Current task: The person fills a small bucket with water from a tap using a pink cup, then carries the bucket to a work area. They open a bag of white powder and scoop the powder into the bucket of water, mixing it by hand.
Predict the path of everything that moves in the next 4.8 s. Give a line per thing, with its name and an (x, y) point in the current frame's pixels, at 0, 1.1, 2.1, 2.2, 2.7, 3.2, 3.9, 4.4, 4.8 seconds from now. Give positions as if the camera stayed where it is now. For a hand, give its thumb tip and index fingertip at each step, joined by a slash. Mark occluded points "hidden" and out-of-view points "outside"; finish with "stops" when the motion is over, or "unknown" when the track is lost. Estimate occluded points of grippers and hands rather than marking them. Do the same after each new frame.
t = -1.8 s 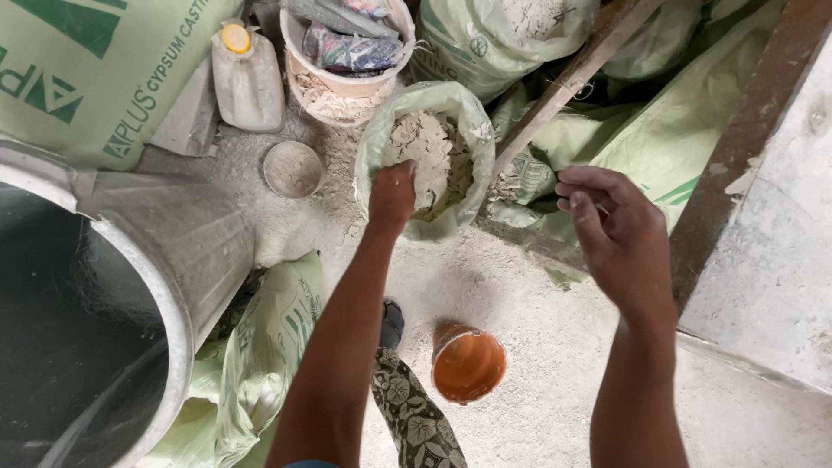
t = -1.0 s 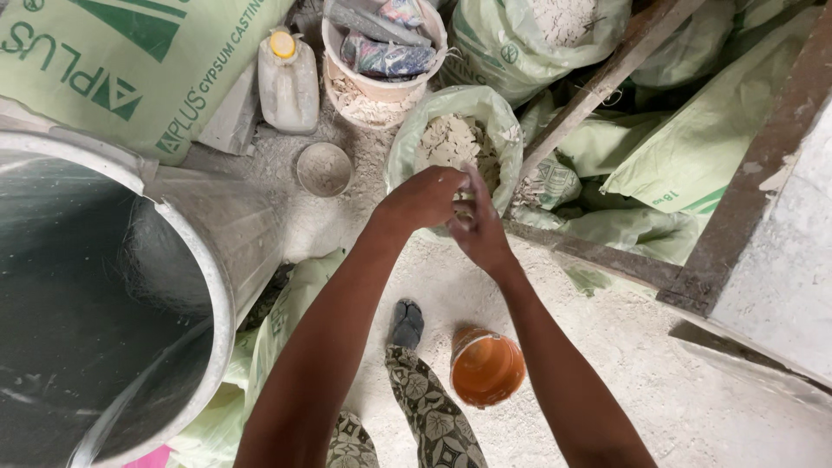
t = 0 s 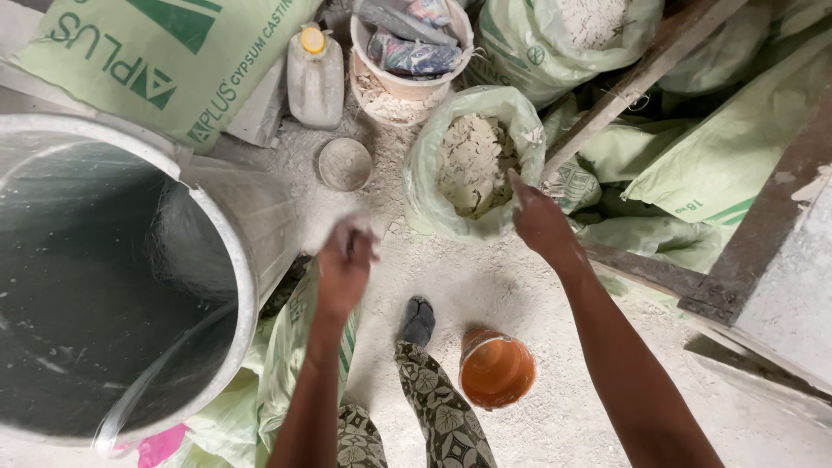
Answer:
green bag of white powder: (296, 344) (296, 344) (344, 350) (342, 347) (334, 352) (336, 351) (342, 329) (332, 348) (316, 350)
left hand: (366, 228)/(371, 217) (248, 415)/(251, 401) (305, 345)/(287, 321) (310, 347)/(287, 326) (256, 377)/(290, 351) (304, 351)/(307, 329) (281, 321)/(286, 303) (319, 417)/(309, 399) outside/(265, 458)
right hand: (512, 206)/(514, 179) (378, 354)/(383, 345) (400, 338)/(407, 338) (394, 335)/(403, 333) (409, 351)/(424, 328) (377, 353)/(397, 321) (409, 286)/(411, 264) (338, 268)/(336, 258) (359, 226)/(362, 206)

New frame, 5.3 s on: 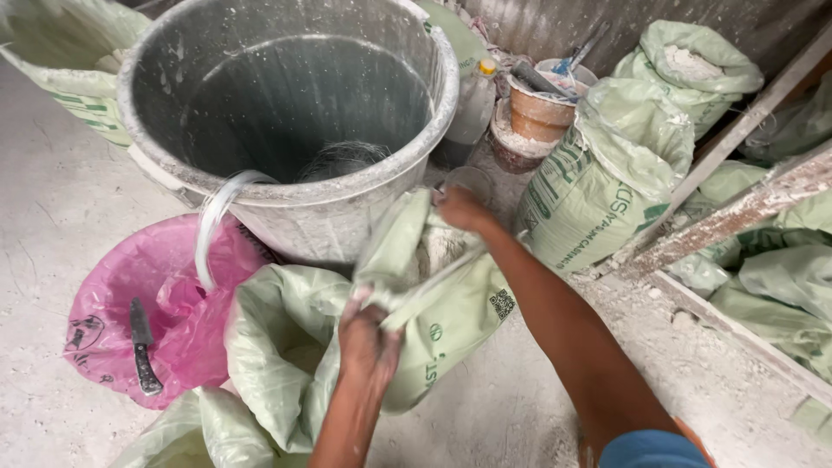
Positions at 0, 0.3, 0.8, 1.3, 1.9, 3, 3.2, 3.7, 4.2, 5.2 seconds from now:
green bag of white powder: (435, 292) (413, 300) (424, 297) (415, 295) (424, 301) (427, 298) (419, 297) (411, 296) (410, 298) (404, 299)
left hand: (374, 312)/(368, 287) (347, 347)/(355, 348) (355, 258)/(367, 274) (405, 347)/(404, 315) (412, 363)/(384, 341) (354, 299)/(352, 273) (340, 291)/(343, 265) (341, 298)/(353, 274) (352, 299)/(362, 275) (369, 296)/(350, 270)
right hand: (437, 199)/(437, 195) (470, 182)/(484, 201) (491, 247)/(479, 252) (450, 226)/(454, 212) (471, 240)/(505, 218) (408, 267)/(416, 252) (404, 319)/(414, 297) (418, 282)/(449, 273) (419, 325)/(437, 336) (455, 289)/(449, 283)

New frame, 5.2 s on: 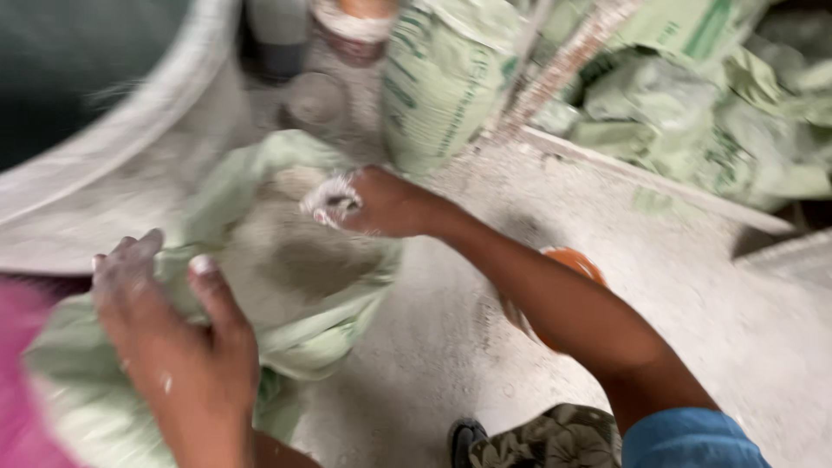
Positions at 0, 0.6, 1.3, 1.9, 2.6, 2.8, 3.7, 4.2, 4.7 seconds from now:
small orange bucket: (556, 292) (555, 315) (468, 289) (428, 277) (418, 282) stops
left hand: (217, 278)/(170, 256) (519, 333)/(503, 333) (423, 314)/(420, 322) (413, 315)/(386, 298) (210, 216)/(143, 195) (209, 230)/(142, 204) (174, 188)/(138, 189) (158, 208)/(122, 221) (220, 254)/(187, 235)
right hand: (333, 219)/(325, 215) (600, 301)/(611, 301) (516, 267)/(522, 284) (468, 260)/(478, 256) (298, 250)/(323, 247) (305, 268)/(311, 263) (350, 217)/(324, 211) (411, 280)/(406, 264) (410, 224)/(405, 222)

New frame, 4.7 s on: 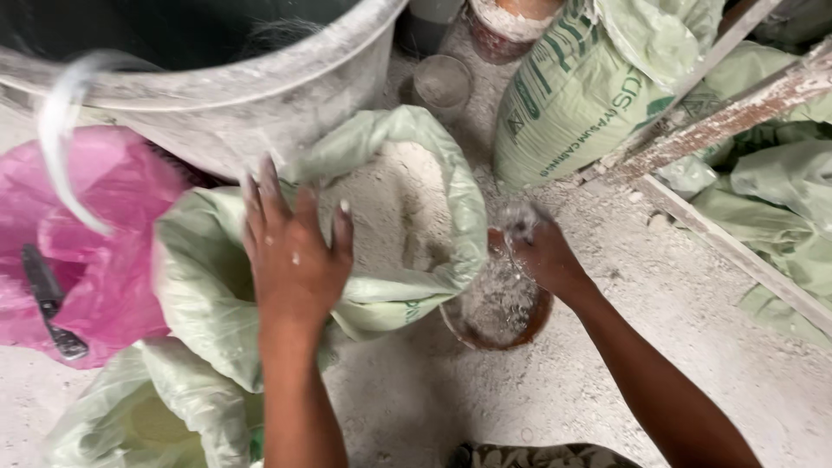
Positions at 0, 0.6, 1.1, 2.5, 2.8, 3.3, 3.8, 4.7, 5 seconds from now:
left hand: (340, 203)/(319, 177) (319, 227)/(309, 202) (307, 195)/(297, 186) (315, 233)/(327, 197) (315, 248)/(332, 212) (323, 247)/(328, 203) (303, 220)/(304, 187) (307, 225)/(300, 193) (306, 226)/(303, 200)
right hand: (504, 235)/(497, 231) (377, 236)/(373, 241) (405, 197)/(378, 198) (399, 221)/(400, 203) (364, 231)/(370, 212) (412, 217)/(390, 222) (465, 188)/(438, 183) (517, 241)/(510, 237) (376, 216)/(389, 178)

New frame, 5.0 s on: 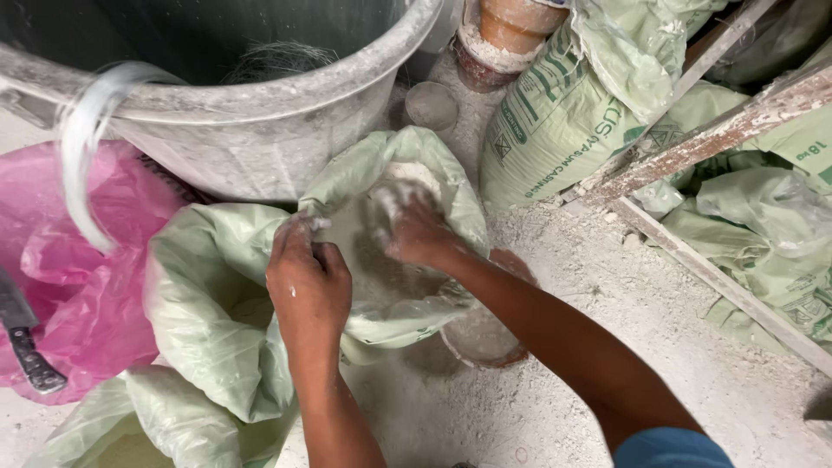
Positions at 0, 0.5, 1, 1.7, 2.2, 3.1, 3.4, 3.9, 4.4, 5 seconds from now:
left hand: (318, 244)/(315, 218) (315, 245)/(316, 221) (319, 249)/(318, 224) (329, 230)/(327, 211) (318, 230)/(328, 218) (328, 241)/(331, 218) (324, 253)/(326, 228) (324, 244)/(326, 219) (313, 246)/(318, 221) (308, 255)/(318, 229)
right hand: (375, 235)/(387, 198) (377, 277)/(378, 273) (359, 263)/(365, 269) (391, 247)/(361, 255) (497, 259)/(482, 258) (386, 235)/(382, 219) (347, 256)/(361, 257) (398, 255)/(383, 270) (481, 243)/(457, 253) (488, 293)/(484, 294)

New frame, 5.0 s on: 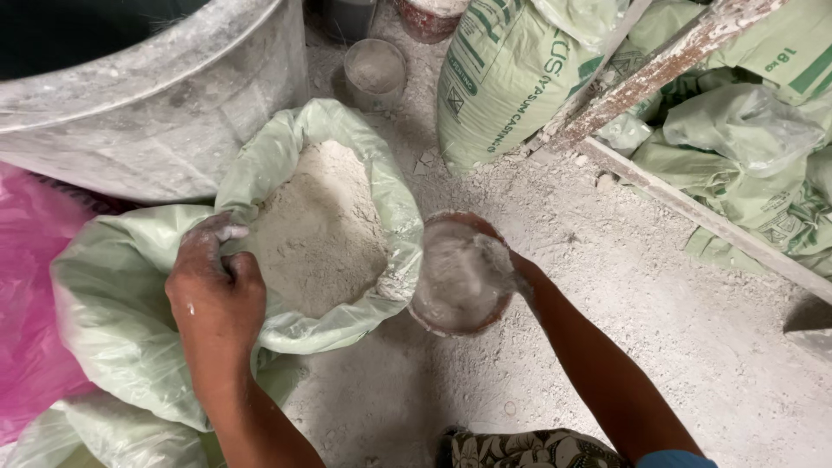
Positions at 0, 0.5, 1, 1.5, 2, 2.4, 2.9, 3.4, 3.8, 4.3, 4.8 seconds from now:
left hand: (229, 254)/(235, 224) (234, 245)/(227, 207) (243, 243)/(237, 208) (240, 233)/(233, 201) (234, 237)/(228, 206) (240, 240)/(236, 208) (249, 240)/(244, 206) (237, 240)/(232, 212) (237, 240)/(234, 213) (234, 234)/(228, 205) (232, 233)/(227, 204)
right hand: (455, 259)/(453, 259) (313, 217)/(307, 202) (336, 257)/(336, 256) (339, 258)/(333, 262) (429, 227)/(416, 227) (453, 251)/(442, 256) (335, 243)/(326, 215) (358, 277)/(363, 273) (322, 238)/(325, 234) (354, 264)/(372, 259) (336, 234)/(335, 229)

